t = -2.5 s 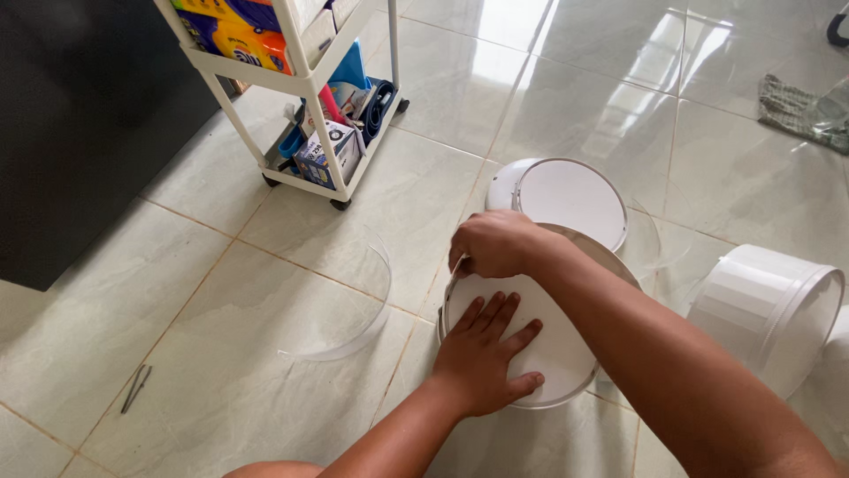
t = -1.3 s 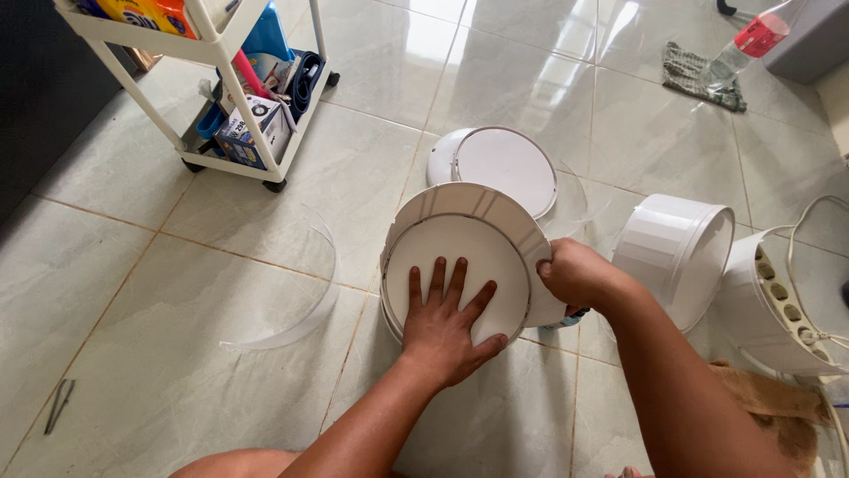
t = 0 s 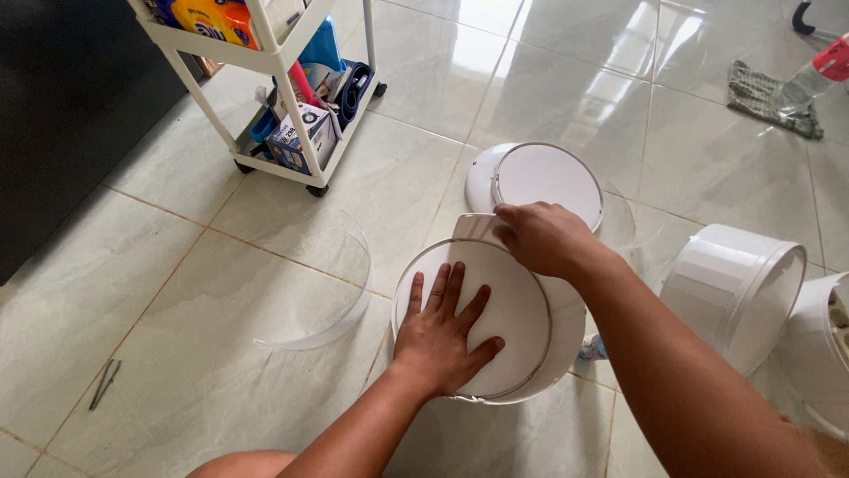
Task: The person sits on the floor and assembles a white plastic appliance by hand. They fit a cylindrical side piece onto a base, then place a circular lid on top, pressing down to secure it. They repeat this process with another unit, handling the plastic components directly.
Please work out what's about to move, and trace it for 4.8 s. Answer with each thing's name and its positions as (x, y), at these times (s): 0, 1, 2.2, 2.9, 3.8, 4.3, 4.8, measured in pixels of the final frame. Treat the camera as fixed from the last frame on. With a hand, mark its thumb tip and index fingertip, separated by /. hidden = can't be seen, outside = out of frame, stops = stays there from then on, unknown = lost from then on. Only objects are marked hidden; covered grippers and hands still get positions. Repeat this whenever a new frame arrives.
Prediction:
white curved plastic side panel: (566, 312) (576, 320) (574, 287) (574, 289) (588, 287) (587, 286) (574, 277)
left hand: (501, 342)/(483, 285) (504, 344)/(497, 289) (506, 338)/(495, 288) (512, 344)/(497, 294) (520, 348)/(504, 293) stops
right hand: (499, 233)/(497, 217) (500, 243)/(515, 183) (574, 295)/(577, 291) (577, 302)/(581, 286) (568, 440)/(552, 433) (569, 430)/(547, 427) (526, 443)/(512, 385)

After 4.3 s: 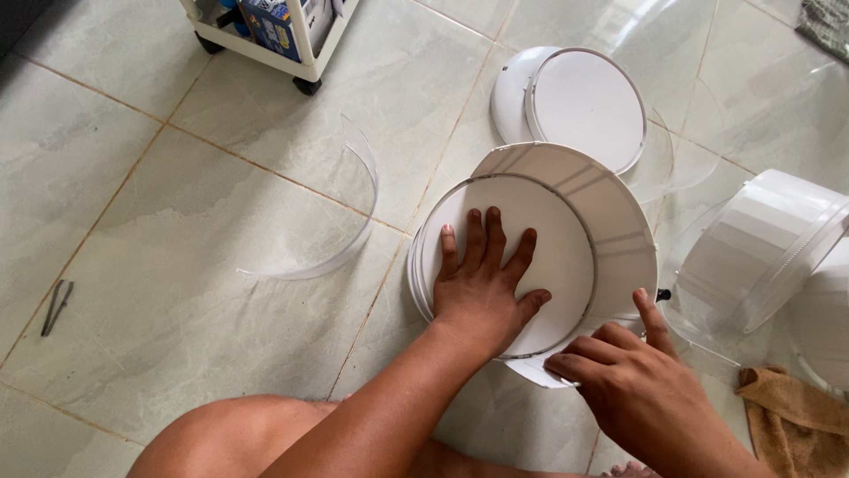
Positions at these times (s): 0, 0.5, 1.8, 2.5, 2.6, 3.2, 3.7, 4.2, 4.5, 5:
white curved plastic side panel: (618, 228) (616, 220) (577, 204) (566, 173) (569, 167) (592, 142) (598, 139) (615, 143) (615, 143) (603, 139)
white round plastic base unit: (505, 267) (507, 272) (494, 278) (510, 263) (510, 263) (537, 245) (547, 240) (557, 242) (557, 242) (529, 240)
left hand: (545, 292)/(529, 229) (545, 296)/(527, 234) (543, 295)/(539, 236) (470, 180)/(436, 140) (457, 191)/(437, 191) (467, 193)/(455, 200) (474, 184)/(457, 196) (476, 170)/(457, 182) (480, 175)/(457, 197) (480, 181)/(467, 185)
right hand: (583, 376)/(559, 371) (558, 399)/(550, 340) (603, 299)/(609, 271) (604, 306)/(631, 296) (594, 312)/(611, 312) (644, 279)/(635, 288) (671, 241)/(660, 240) (735, 249)/(716, 264) (705, 233)/(691, 239) (678, 228)/(662, 245)

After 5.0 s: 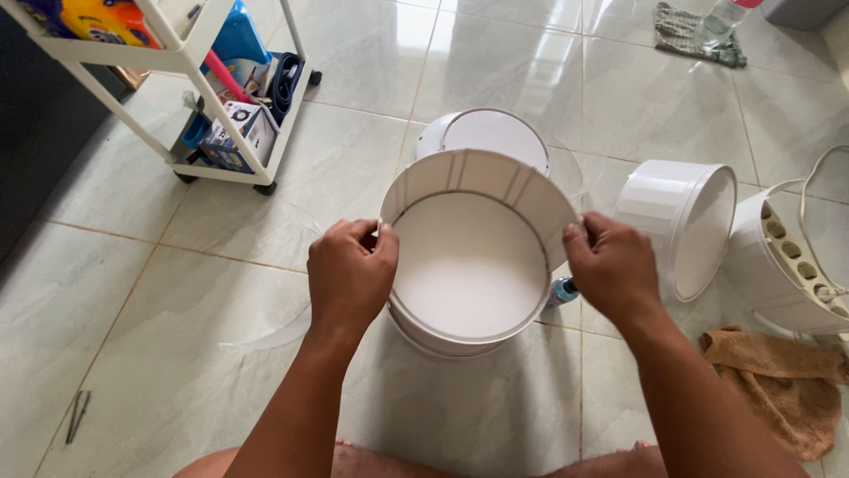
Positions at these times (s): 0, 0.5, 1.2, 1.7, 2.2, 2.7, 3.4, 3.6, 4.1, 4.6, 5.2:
white round plastic base unit: (468, 267) (456, 256) stops
clear curved plastic door panel: (573, 179) (573, 179) (573, 179) (584, 175) (607, 364) (539, 444) (471, 387) (483, 376) (452, 350) (446, 330) (439, 323)
left hand: (386, 229)/(384, 234) (384, 226)/(377, 229) (359, 210)/(356, 217) (382, 220)/(370, 220) (577, 351)/(579, 320) (500, 440)/(510, 425) (435, 374)/(402, 355) (441, 375)/(409, 342) (401, 352)/(384, 346) (433, 363)/(382, 331) (393, 303)/(379, 300)
right hand: (568, 226)/(568, 243) (538, 227)/(544, 229) (572, 206)/(583, 184) (611, 168)/(614, 171) (657, 381)/(662, 366) (647, 421)/(611, 378) (530, 362)/(522, 351) (535, 340)/(515, 335) (507, 324)/(510, 306) (499, 305)/(487, 296) (485, 308)/(495, 290)

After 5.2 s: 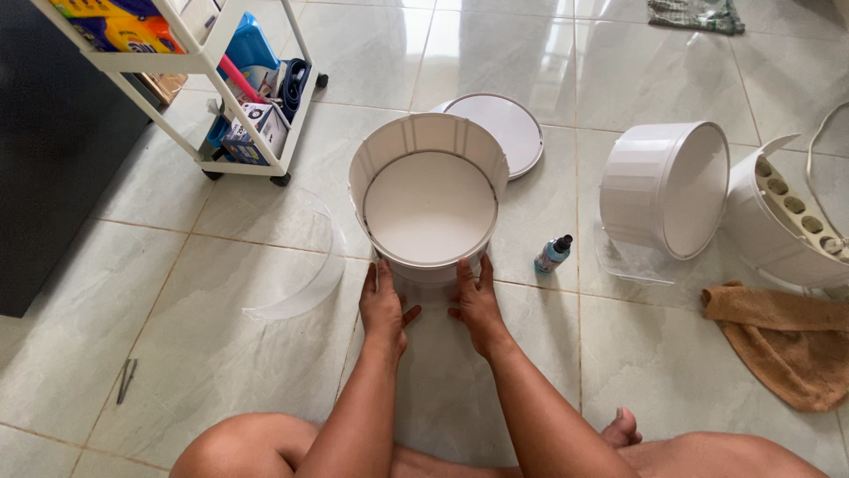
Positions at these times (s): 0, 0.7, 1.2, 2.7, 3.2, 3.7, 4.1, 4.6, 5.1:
white curved plastic side panel: (428, 133) (435, 128) (442, 124) (422, 124) (423, 132) (404, 130) (410, 129) (404, 134) (405, 135)
white round plastic base unit: (430, 208) (440, 204) (446, 200) (419, 196) (418, 207) (405, 207) stops
clear curved plastic door panel: (427, 281) (442, 277) (445, 271) (409, 269) (397, 275) (393, 277) (393, 280) (391, 285) (400, 285)
left hand: (382, 263)/(375, 267) (407, 263)/(385, 254) (424, 263)/(390, 248) (436, 270)/(360, 245) (430, 282)/(346, 237) (426, 271)/(343, 252) (419, 280)/(361, 246) (397, 280)/(360, 262) (363, 276)/(365, 263)
right hand: (463, 260)/(481, 253) (491, 256)/(483, 254) (491, 250)/(484, 250) (494, 168)/(490, 167) (497, 181)/(508, 162) (478, 190)/(493, 169) (484, 185)/(502, 160) (476, 209)/(475, 200) (480, 205)/(476, 216)

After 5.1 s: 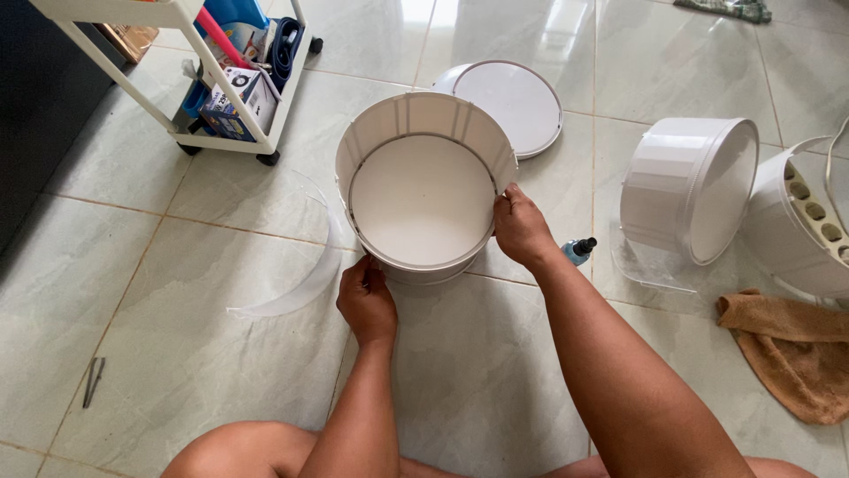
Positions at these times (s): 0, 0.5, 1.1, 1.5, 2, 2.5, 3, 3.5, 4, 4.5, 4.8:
white curved plastic side panel: (424, 113) (421, 118) (422, 111) (422, 111) (422, 111) (422, 111) (422, 111) (431, 109) (478, 114) stops
white round plastic base unit: (422, 202) (418, 207) (421, 200) (421, 200) (421, 200) (421, 200) (421, 200) (430, 199) (458, 204) stops
clear curved plastic door panel: (409, 279) (410, 286) (412, 283) (422, 282) (422, 275) (425, 272) (432, 278) (424, 280) (428, 290) stops
left hand: (369, 268)/(371, 254) (373, 269)/(376, 255) (362, 265)/(355, 258) (376, 261)/(365, 253) (380, 267)/(375, 247) (387, 267)/(373, 243) (388, 264)/(386, 247) (340, 254)/(353, 239) (332, 269)/(319, 274) (372, 262)/(356, 237) (357, 258)/(356, 237)
right hand: (501, 195)/(494, 207) (499, 198)/(496, 199) (499, 211)/(491, 210) (484, 255)/(476, 247) (476, 261)/(476, 243) (474, 267)/(479, 242) (471, 258)/(481, 250) (469, 259)/(490, 228) (484, 259)/(489, 238) (477, 271)/(466, 266) (480, 265)/(473, 252)

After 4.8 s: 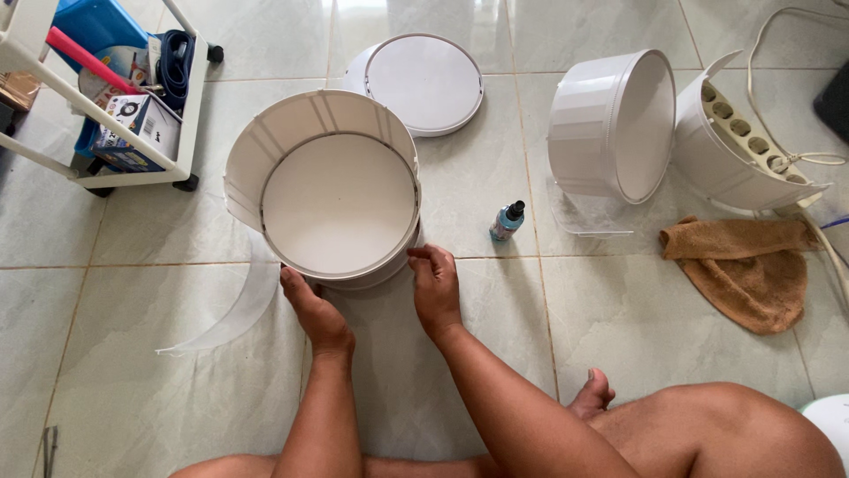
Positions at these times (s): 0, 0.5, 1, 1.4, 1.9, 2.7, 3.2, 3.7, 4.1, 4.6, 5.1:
white curved plastic side panel: (308, 114) (308, 114) (308, 114) (294, 127) (303, 120) (299, 136) (329, 119) (353, 101) (313, 94) (316, 93) (365, 124)
white round plastic base unit: (340, 206) (340, 206) (340, 206) (357, 208) (363, 203) (359, 220) (362, 211) (379, 191) (340, 186) (346, 186) (376, 215)
clear curved plastic door panel: (371, 281) (361, 282) (386, 277) (411, 278) (417, 277) (401, 292) (380, 289) (403, 266) (368, 263) (368, 263) (391, 289)
left hand: (282, 272)/(286, 249) (286, 267)/(265, 248) (348, 279)/(352, 259) (405, 293)/(398, 277) (403, 281)/(404, 277) (355, 302)/(358, 299) (304, 270)/(302, 266) (403, 302)/(380, 266) (361, 282)/(311, 263) (323, 257)/(263, 256) (372, 288)/(344, 276)
right hand: (419, 250)/(412, 238) (419, 249)/(434, 219) (451, 218)/(455, 203) (441, 238)/(442, 218) (438, 223)/(437, 210) (434, 233)/(439, 202) (421, 272)/(429, 227) (439, 245)/(447, 204) (411, 246)/(420, 206) (417, 205)/(417, 208) (371, 212)/(398, 207)

